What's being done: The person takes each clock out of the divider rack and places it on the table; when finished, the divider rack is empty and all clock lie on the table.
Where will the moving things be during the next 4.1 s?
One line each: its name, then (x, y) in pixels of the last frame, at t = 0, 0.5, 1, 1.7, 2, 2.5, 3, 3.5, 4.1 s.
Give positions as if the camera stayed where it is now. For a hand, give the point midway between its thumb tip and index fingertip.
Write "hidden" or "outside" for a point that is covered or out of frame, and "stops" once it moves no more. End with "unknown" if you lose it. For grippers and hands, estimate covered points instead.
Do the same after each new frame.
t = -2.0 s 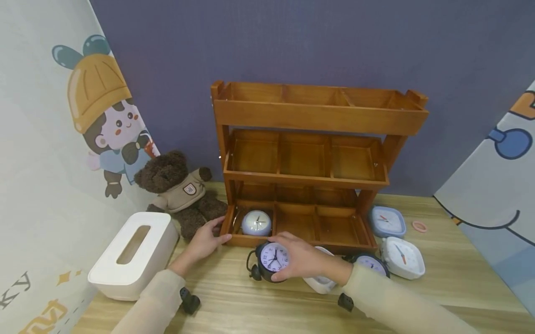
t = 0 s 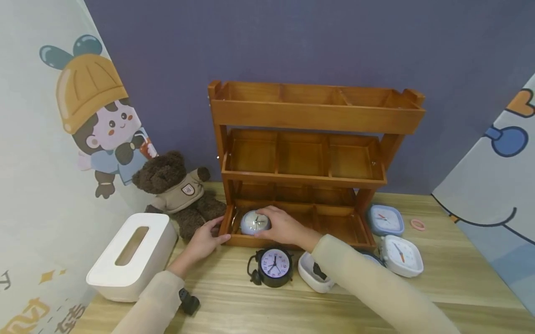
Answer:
round pale blue alarm clock: (255, 223) (253, 223) (253, 223) (253, 223) (252, 223) (254, 221) (256, 219) (259, 250) (266, 297)
right hand: (256, 225) (251, 222) (250, 223) (250, 222) (251, 222) (251, 218) (253, 216) (254, 248) (259, 298)

